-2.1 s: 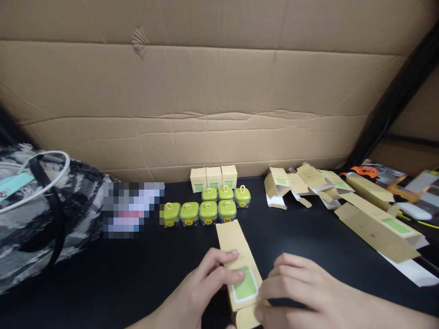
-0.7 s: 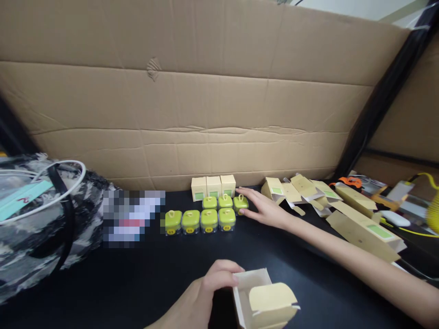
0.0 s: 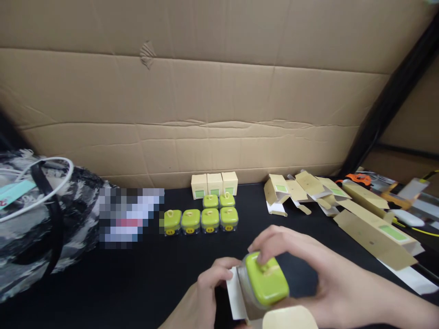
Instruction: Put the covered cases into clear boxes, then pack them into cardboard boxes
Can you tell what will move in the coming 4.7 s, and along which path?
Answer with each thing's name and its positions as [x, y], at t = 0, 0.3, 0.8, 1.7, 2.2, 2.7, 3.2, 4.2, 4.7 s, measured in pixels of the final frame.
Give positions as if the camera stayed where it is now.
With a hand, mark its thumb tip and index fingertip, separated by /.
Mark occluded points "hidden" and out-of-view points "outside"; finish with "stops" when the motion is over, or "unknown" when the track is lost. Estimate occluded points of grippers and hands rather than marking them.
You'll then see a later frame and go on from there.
tan cardboard box with green label: [257, 309] [258, 298] [268, 291] [264, 293] [256, 176] [242, 183] [246, 183] stops
tan cardboard box with green label: [277, 191] [277, 191] [277, 191] [277, 191] [277, 191] [277, 191] [282, 216] [252, 273] [254, 265]
clear case with green lid: [264, 281] [258, 292] hidden hidden hidden hidden hidden hidden hidden
left hand: outside/[228, 278] outside/[229, 276] outside/[244, 275] outside/[244, 274] [233, 308]/[223, 257] unknown
right hand: [269, 317]/[262, 273] [270, 314]/[258, 301] outside/[260, 284] outside/[241, 262] [253, 177]/[249, 168] [248, 179]/[246, 172] [277, 225]/[273, 216] outside/[257, 325] outside/[266, 328]

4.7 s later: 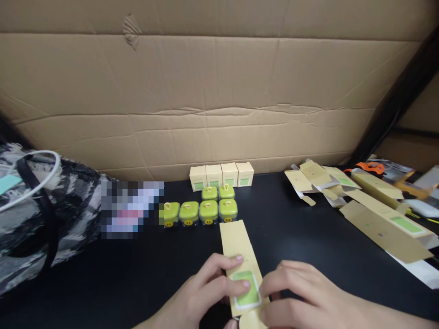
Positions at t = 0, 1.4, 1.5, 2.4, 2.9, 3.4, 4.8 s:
tan cardboard box with green label: [241, 271] [243, 276] [247, 274] [258, 293] [252, 299] [255, 294] [253, 290]
clear case with green lid: [228, 210] [228, 210] [228, 210] [240, 214] [257, 283] [253, 287] hidden
left hand: outside/[256, 294] [234, 294]/[208, 222] [234, 293]/[219, 228] [240, 326]/[230, 262] [240, 317]/[229, 254] [239, 321]/[229, 259] outside/[241, 264]
right hand: [278, 328]/[263, 322] outside/[257, 320] outside/[260, 327] [242, 230]/[252, 216] [265, 307]/[259, 283] [276, 322]/[254, 273] [256, 301]/[241, 263]

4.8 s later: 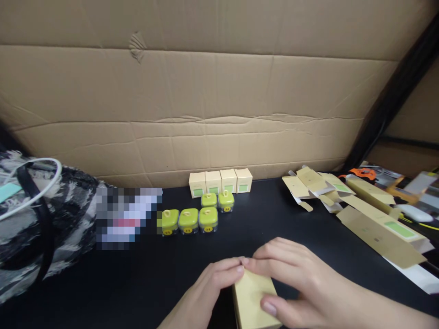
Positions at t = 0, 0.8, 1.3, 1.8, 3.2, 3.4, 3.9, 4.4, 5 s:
tan cardboard box with green label: [256, 300] [261, 180] stops
tan cardboard box with green label: [382, 232] [382, 232] [382, 232] [323, 284] [249, 267] [249, 268] [247, 268] [248, 264] [256, 281]
left hand: outside/[242, 273] [219, 254]/[234, 242] unknown
right hand: [259, 312]/[242, 272] [257, 180]/[255, 174] [335, 202]/[338, 194] [342, 309]/[318, 269] outside/[269, 325] [300, 327]/[270, 320] [284, 317]/[269, 310] [275, 301]/[263, 298] unknown

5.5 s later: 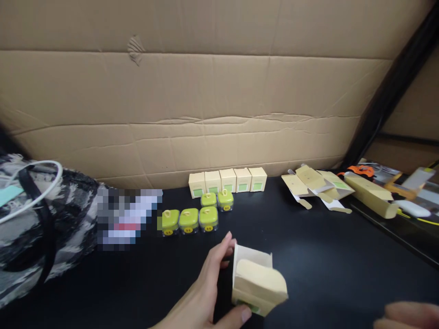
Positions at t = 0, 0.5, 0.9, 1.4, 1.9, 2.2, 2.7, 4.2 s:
tan cardboard box with green label: [257, 284] [257, 286] [257, 290] [261, 288] [260, 294] [259, 292] [256, 285] [188, 198]
clear case with green lid: [225, 200] [225, 200] [230, 203] [253, 232] [260, 278] [256, 284] hidden hidden
left hand: [241, 309]/[227, 236] [242, 321]/[229, 248] [242, 319]/[230, 259] [244, 317]/[229, 252] [241, 319]/[232, 255] [244, 323]/[241, 264] [240, 326]/[233, 262] [227, 307]/[241, 292]

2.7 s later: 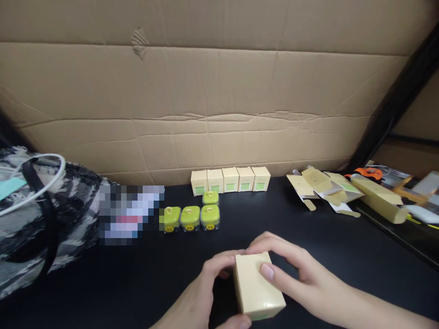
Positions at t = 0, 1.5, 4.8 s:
tan cardboard box with green label: [259, 287] [193, 195] [199, 189]
tan cardboard box with green label: [300, 187] [300, 187] [251, 270]
left hand: [240, 326]/[235, 262] [227, 305]/[241, 291] outside/[253, 284]
right hand: [261, 267]/[247, 260] [191, 197]/[190, 187] [286, 328]/[268, 318]

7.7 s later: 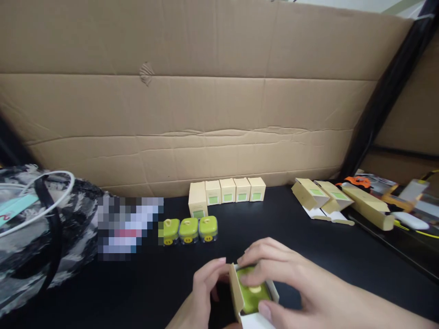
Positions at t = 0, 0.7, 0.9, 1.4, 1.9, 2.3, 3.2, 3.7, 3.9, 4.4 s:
tan cardboard box with green label: [252, 303] [254, 294] [253, 294] [252, 295] [251, 241] [225, 205] [215, 201] stops
tan cardboard box with green label: [310, 196] [310, 196] [310, 196] [310, 196] [310, 196] [310, 196] [310, 196] [278, 236] [262, 270] [246, 278]
left hand: [237, 324]/[222, 261] outside/[233, 268] outside/[223, 271] outside/[237, 268] [223, 272]/[233, 250] [228, 279]/[234, 255] unknown
right hand: [263, 317]/[246, 302] [261, 289]/[247, 272] [251, 274]/[240, 269] [253, 277]/[252, 278] [257, 248]/[246, 229] [224, 208]/[221, 199] [272, 195]/[270, 185] [286, 244]/[275, 232] [283, 308]/[256, 274] outside

